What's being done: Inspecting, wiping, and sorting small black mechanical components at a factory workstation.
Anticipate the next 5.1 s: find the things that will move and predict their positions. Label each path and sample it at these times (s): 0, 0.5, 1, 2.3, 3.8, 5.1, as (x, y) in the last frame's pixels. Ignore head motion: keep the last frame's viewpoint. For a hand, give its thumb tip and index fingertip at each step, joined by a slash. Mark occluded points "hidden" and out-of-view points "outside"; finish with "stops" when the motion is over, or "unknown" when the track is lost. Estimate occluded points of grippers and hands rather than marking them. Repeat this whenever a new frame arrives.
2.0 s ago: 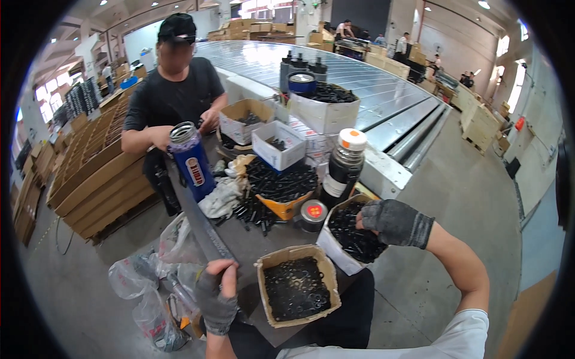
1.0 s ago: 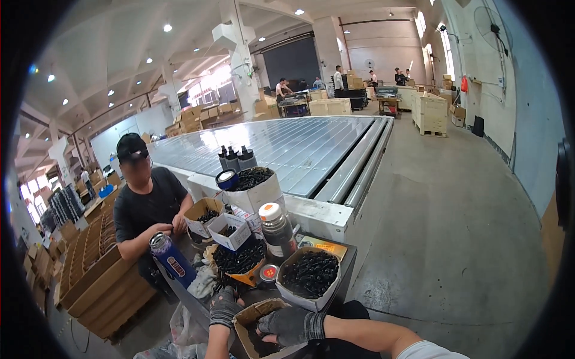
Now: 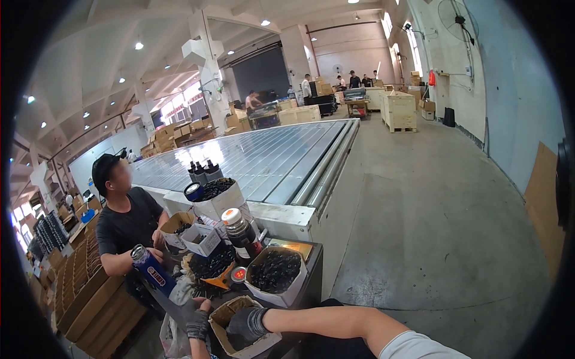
black bolt: hidden hidden (209, 314) (225, 319) (223, 317) (214, 313)
left hand: (208, 302)/(205, 300) (202, 313)/(200, 308) (205, 320)/(202, 315) (224, 323)/(220, 318) (224, 324)/(218, 321) (218, 320)/(212, 317)
right hand: (245, 342)/(234, 333) (243, 332)/(241, 331) (236, 304)/(235, 305) (233, 310)/(234, 310) (229, 312)/(225, 310) (237, 304)/(227, 307)

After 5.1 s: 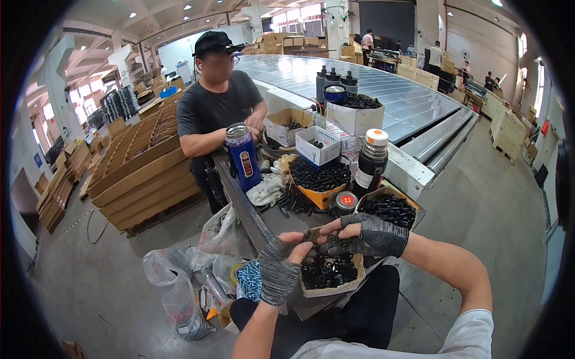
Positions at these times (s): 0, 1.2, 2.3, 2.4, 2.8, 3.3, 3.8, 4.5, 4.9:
black bolt: (308, 234) (300, 228) (289, 219) (288, 219) (290, 221) (288, 228) (308, 232) (304, 251) (306, 252)
left hand: (309, 244)/(304, 237) (304, 234)/(298, 229) (294, 227)/(287, 223) (294, 227)/(287, 223) (297, 229)/(289, 226) (292, 232)/(284, 229) (310, 241)/(305, 234) (309, 255)/(306, 247) (309, 258)/(306, 246)
right hand: (341, 234)/(322, 232) (319, 236)/(317, 229) (315, 228)/(309, 227) (315, 228)/(308, 226) (316, 230)/(311, 229) (310, 233)/(304, 232) (320, 233)/(320, 230) (319, 252)/(307, 242) (319, 252)/(311, 241)

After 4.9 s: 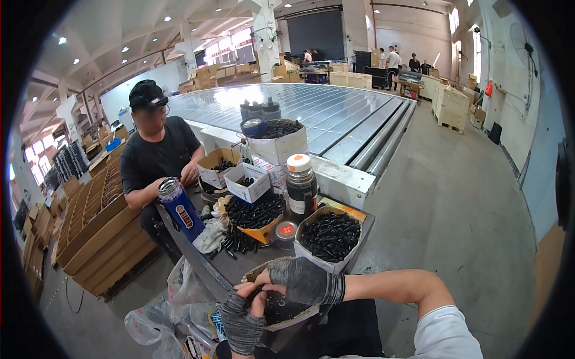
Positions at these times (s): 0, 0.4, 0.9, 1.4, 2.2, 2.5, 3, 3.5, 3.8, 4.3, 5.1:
left hand: (261, 296)/(254, 285) (259, 291)/(254, 281) (258, 291)/(254, 281) (224, 293)/(226, 289) (228, 277)/(227, 272) (240, 266)/(237, 258) (247, 255)/(237, 247) (242, 257)/(236, 251) (241, 259)/(234, 252) (243, 256)/(241, 248) (236, 279)/(231, 261)
right hand: (266, 290)/(256, 281) (267, 290)/(258, 281) (295, 274)/(287, 267) (334, 219)/(317, 219) (342, 211)/(323, 207) (333, 253)/(314, 247) (285, 314)/(264, 297) (272, 304)/(266, 301) (271, 305)/(268, 299) (280, 296)/(263, 294) (276, 285)/(269, 287)

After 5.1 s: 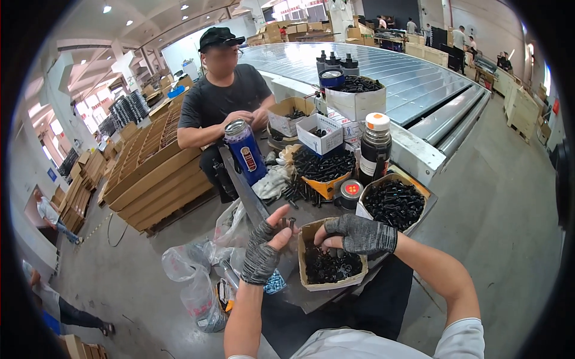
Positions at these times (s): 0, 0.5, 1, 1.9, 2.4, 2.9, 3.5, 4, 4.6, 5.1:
black bolt: (291, 224) (309, 227) (311, 235) (313, 245) (271, 263) (262, 265) (253, 278) (302, 247) (303, 239) (297, 229)
left hand: (290, 230)/(288, 211) (314, 236)/(309, 218) (305, 238)/(308, 220) (306, 252)/(304, 243) (267, 263)/(264, 257) (263, 271)/(260, 264) (248, 280)/(242, 271) (298, 256)/(293, 248) (304, 247)/(298, 239) (298, 239)/(295, 232)
right hand: (328, 244)/(320, 245) (317, 238)/(314, 230) (315, 249)/(313, 237) (316, 250)/(311, 238) (325, 279)/(307, 263) (335, 257)/(320, 252) (328, 257)/(319, 252) (332, 247)/(319, 243) (329, 242)/(319, 238) (320, 240)/(310, 237)

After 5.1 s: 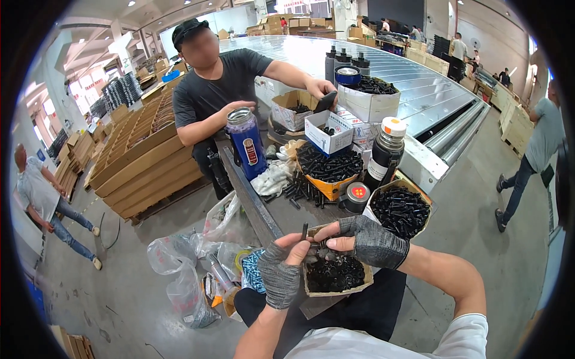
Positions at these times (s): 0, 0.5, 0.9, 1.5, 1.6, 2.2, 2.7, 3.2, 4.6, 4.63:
black bolt: (305, 232) (303, 225) (304, 223) (306, 228) (309, 230) (321, 241) stops
left hand: (305, 242)/(302, 235) (305, 237)/(300, 231) (302, 235)/(300, 231) (300, 238)/(300, 234) (302, 241)/(302, 237) (317, 248)/(316, 243) (317, 247)/(315, 241) (318, 248)/(317, 242) (315, 246)/(316, 241) (314, 246)/(315, 241)
right hand: (331, 246)/(318, 241) (330, 244)/(321, 237) (331, 245)/(321, 236) (338, 238)/(325, 234) (339, 237)/(325, 233) (337, 232)/(322, 230) (336, 232)/(324, 227) (334, 231)/(325, 231) (333, 239)/(328, 229) (333, 239)/(328, 229)

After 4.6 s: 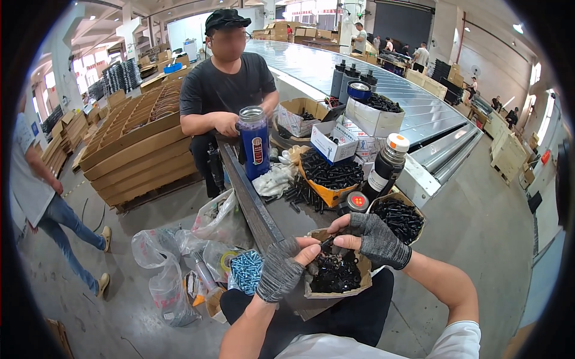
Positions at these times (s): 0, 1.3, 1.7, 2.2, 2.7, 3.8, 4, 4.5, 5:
black bolt: (327, 241) (318, 236) (320, 238) (304, 231) (306, 231) (310, 232) (316, 235) (315, 241) (320, 244)
left hand: (317, 247)/(317, 243) (310, 245)/(312, 238) (315, 248)/(313, 240) (303, 243)/(302, 235) (303, 241)/(300, 234) (307, 243)/(301, 234) (313, 247)/(308, 237) (311, 248)/(307, 238) (315, 256)/(307, 240)
right hand: (337, 241)/(331, 232) (333, 258)/(327, 234) (331, 248)/(326, 224) (326, 250)/(323, 241) (330, 243)/(323, 239) (324, 239)/(321, 225) (324, 241)/(322, 225) (324, 248)/(321, 238) (328, 249)/(326, 238)

